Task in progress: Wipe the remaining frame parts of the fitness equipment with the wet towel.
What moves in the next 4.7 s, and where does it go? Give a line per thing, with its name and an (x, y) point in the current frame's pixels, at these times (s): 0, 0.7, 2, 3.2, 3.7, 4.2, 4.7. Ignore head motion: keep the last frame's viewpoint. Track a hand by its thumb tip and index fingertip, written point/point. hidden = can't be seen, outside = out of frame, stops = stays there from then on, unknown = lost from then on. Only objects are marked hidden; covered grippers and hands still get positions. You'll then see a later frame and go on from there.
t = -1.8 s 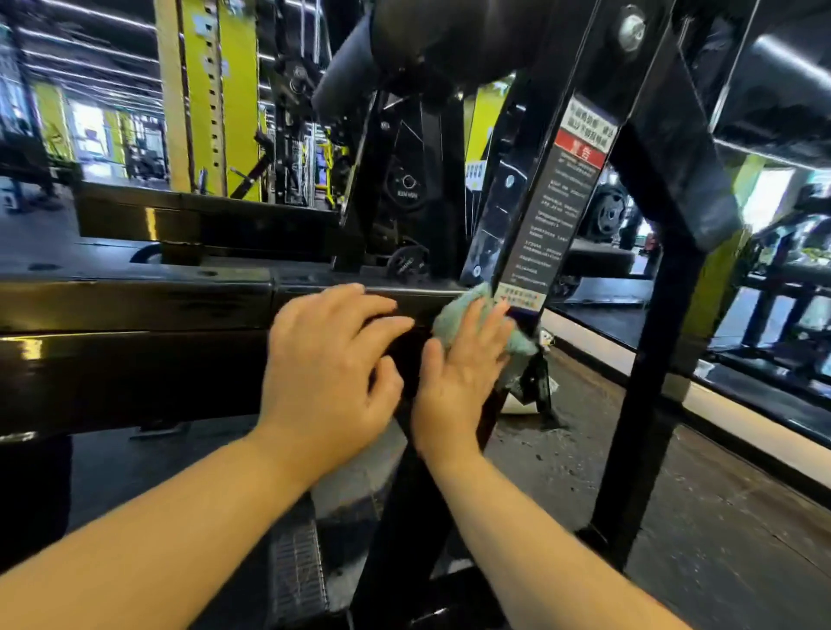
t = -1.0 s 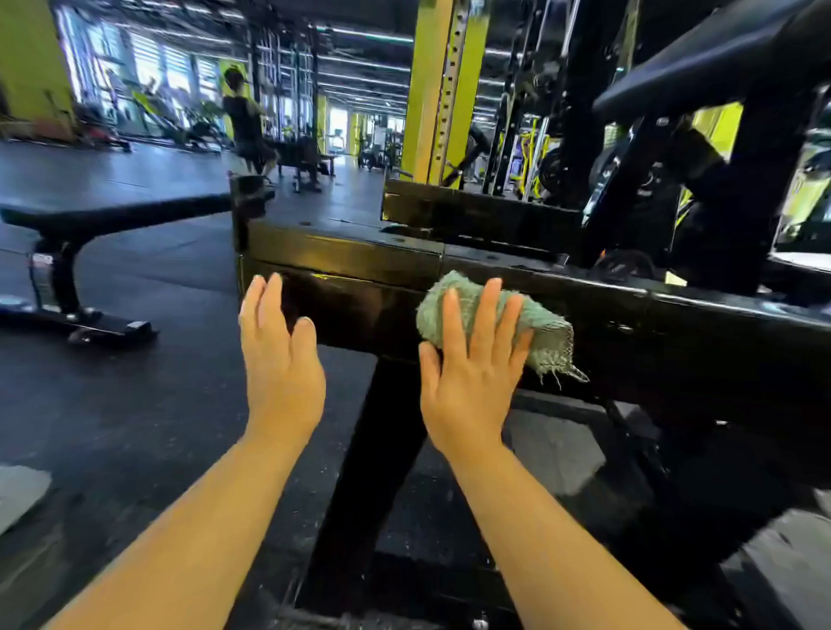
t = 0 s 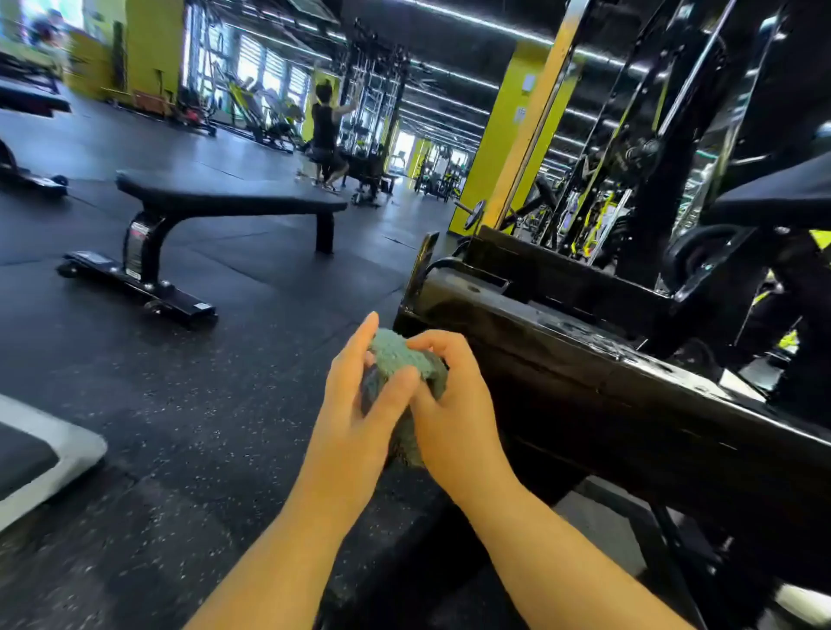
green towel: (403, 377) (391, 353) (452, 491) (431, 518) (412, 531) (421, 528) (401, 538)
left hand: (413, 372)/(387, 306) (392, 298)/(411, 327) (439, 466)/(448, 471) (419, 496)/(433, 514) (415, 499)/(421, 519) (421, 499)/(433, 505) (394, 528)/(396, 523)
right hand: (406, 378)/(395, 352) (466, 276)/(471, 275) (491, 519)/(492, 469) (502, 543)/(487, 529) (459, 562)/(496, 519) (465, 555)/(483, 518) (450, 545)/(487, 534)

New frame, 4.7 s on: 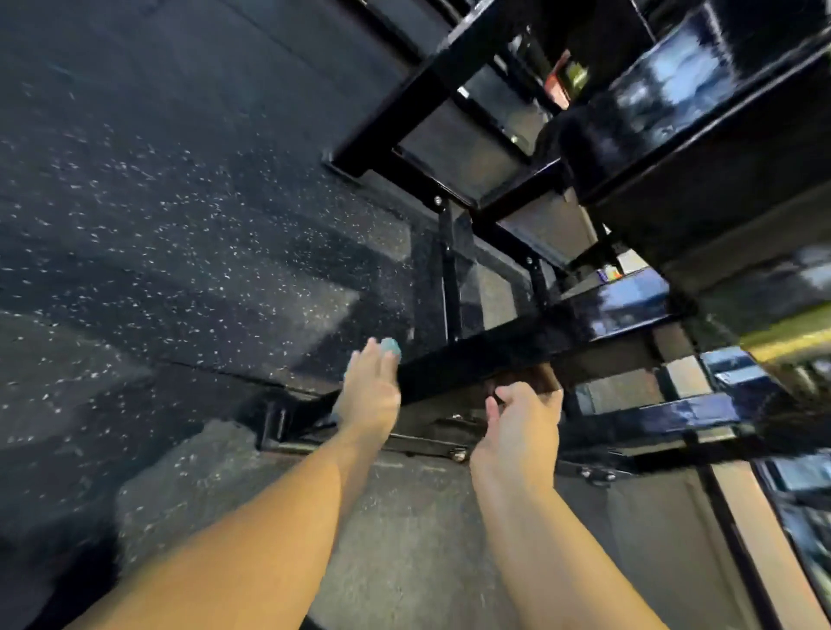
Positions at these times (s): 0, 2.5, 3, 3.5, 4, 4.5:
green towel: (386, 357) hidden (745, 157) (764, 155) (763, 162) (750, 250)
right hand: (499, 394)/(526, 375) outside/(827, 150) outside outside outside outside

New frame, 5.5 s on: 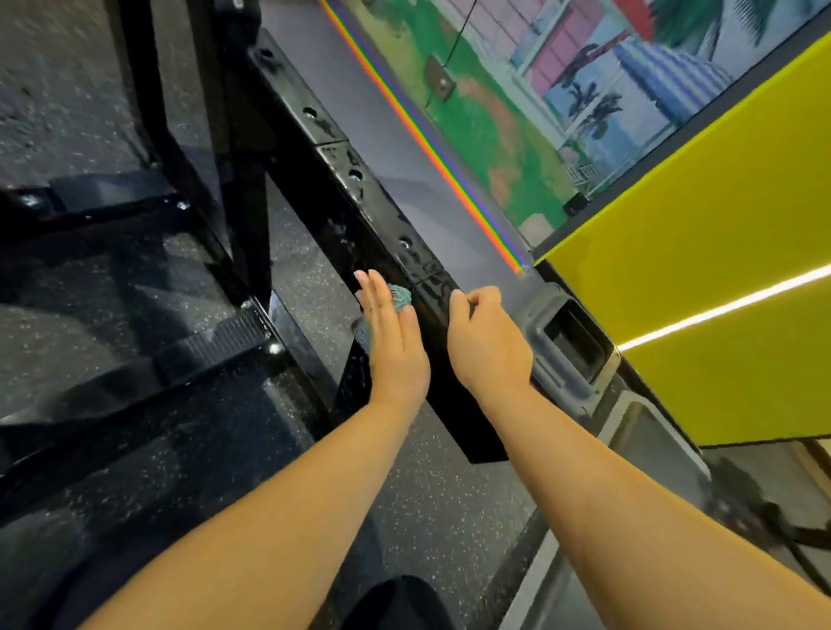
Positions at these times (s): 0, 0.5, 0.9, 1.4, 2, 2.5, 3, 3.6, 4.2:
green towel: (382, 316) (360, 292) (343, 263) (297, 191) (321, 229) (297, 188) (247, 105) (263, 152) (313, 231)
left hand: (403, 300)/(366, 267) (402, 300)/(380, 249) (379, 281)/(373, 233) (331, 200)/(318, 147) (359, 235)/(345, 181) (317, 189)/(303, 138) (248, 94)/(226, 66) (288, 130)/(263, 85) (330, 220)/(315, 179)
right hand: (457, 288)/(464, 308) (450, 286)/(474, 296) (417, 224)/(433, 253) (411, 202)/(415, 235) (418, 206)/(429, 231) (419, 207)/(417, 241) (417, 210)/(418, 247) (421, 196)/(416, 224) (405, 197)/(407, 243)

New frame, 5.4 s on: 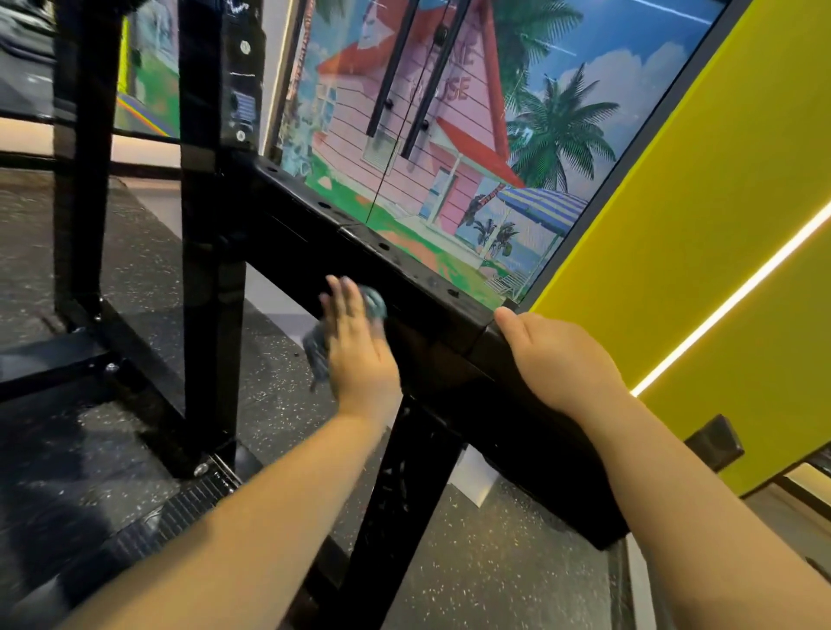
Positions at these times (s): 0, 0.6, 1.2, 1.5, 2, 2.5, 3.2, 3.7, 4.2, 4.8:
green towel: (343, 333) (471, 401) (567, 513) (510, 455) (444, 341) (479, 389) (545, 468) (430, 399) (416, 432) (447, 423)
left hand: (373, 312)/(339, 274) (517, 408)/(503, 351) (603, 535)/(620, 489) (561, 434)/(521, 383) (442, 340)/(440, 291) (506, 410)/(520, 363) (584, 480)/(600, 435) (434, 404)/(416, 359) (413, 440)/(411, 379) (384, 403)/(385, 422)
right hand: (496, 306)/(511, 353) (550, 341)/(530, 342) (557, 347)/(564, 371) (579, 362)/(579, 378) (557, 349)/(560, 377) (565, 355)/(566, 380) (559, 353)/(560, 388) (507, 510)/(513, 471) (406, 441)/(441, 388) (442, 414)/(430, 379)

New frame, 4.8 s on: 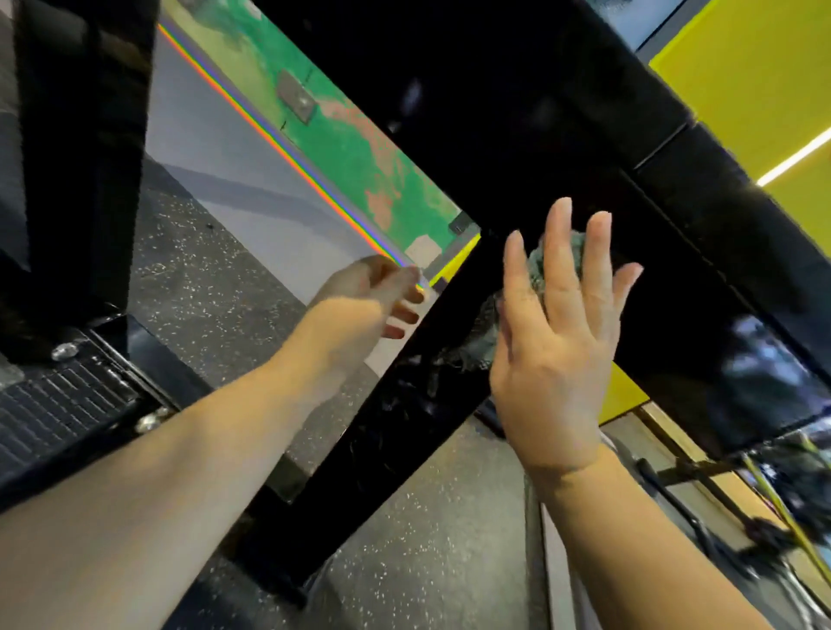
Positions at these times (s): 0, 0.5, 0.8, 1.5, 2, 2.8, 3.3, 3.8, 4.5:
green towel: (539, 292) (461, 329) (377, 401) (428, 372) (309, 497) (437, 331) (443, 345) (661, 341) (464, 199)
left hand: (418, 264)/(420, 291) (366, 296)/(419, 342) (354, 314)/(405, 358) (357, 286)/(414, 349) (296, 350)/(338, 399) (316, 328)/(364, 387) (354, 272)/(401, 327) (575, 258)/(556, 250) (468, 165)/(455, 169)
right hand: (525, 282)/(530, 221) (461, 352)/(426, 281) (361, 434)/(348, 370) (432, 375)/(402, 316) (321, 529)/(294, 492) (444, 354)/(427, 288) (450, 359)/(425, 304) (626, 348)/(679, 272) (451, 204)/(463, 114)

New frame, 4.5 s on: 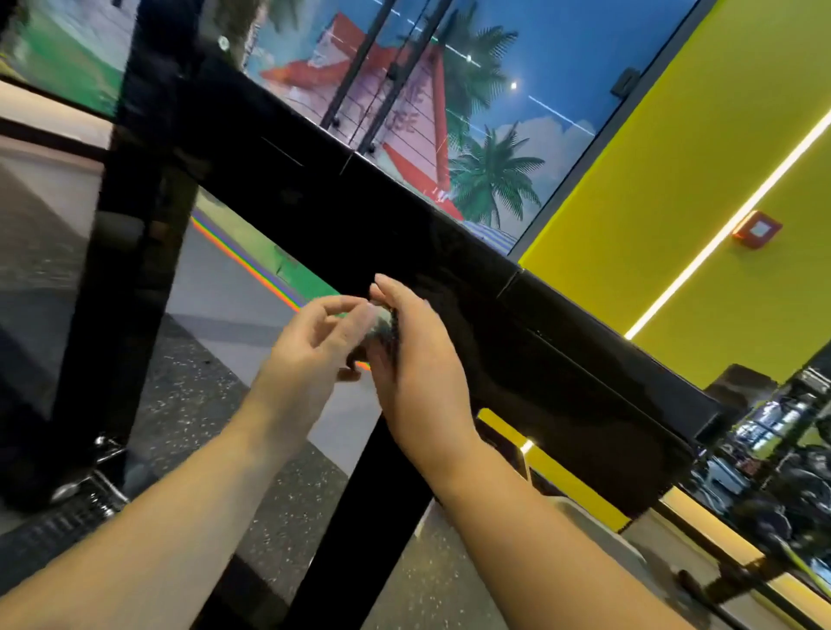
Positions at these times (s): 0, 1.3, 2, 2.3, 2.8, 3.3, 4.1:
green towel: (382, 327) (451, 388) (466, 365) (590, 436) (509, 369) (370, 274) (226, 180)
left hand: (373, 310)/(376, 309) (472, 367)/(449, 354) (394, 357)/(382, 328) (400, 365)/(414, 354) (289, 261)/(264, 232) (220, 202)/(251, 205) (173, 213)/(227, 209)
right hand: (376, 331)/(377, 276) (463, 321)/(419, 321) (470, 387)/(444, 330) (566, 450)/(577, 389) (504, 397)/(486, 337) (371, 303)/(348, 256) (213, 193)/(183, 173)

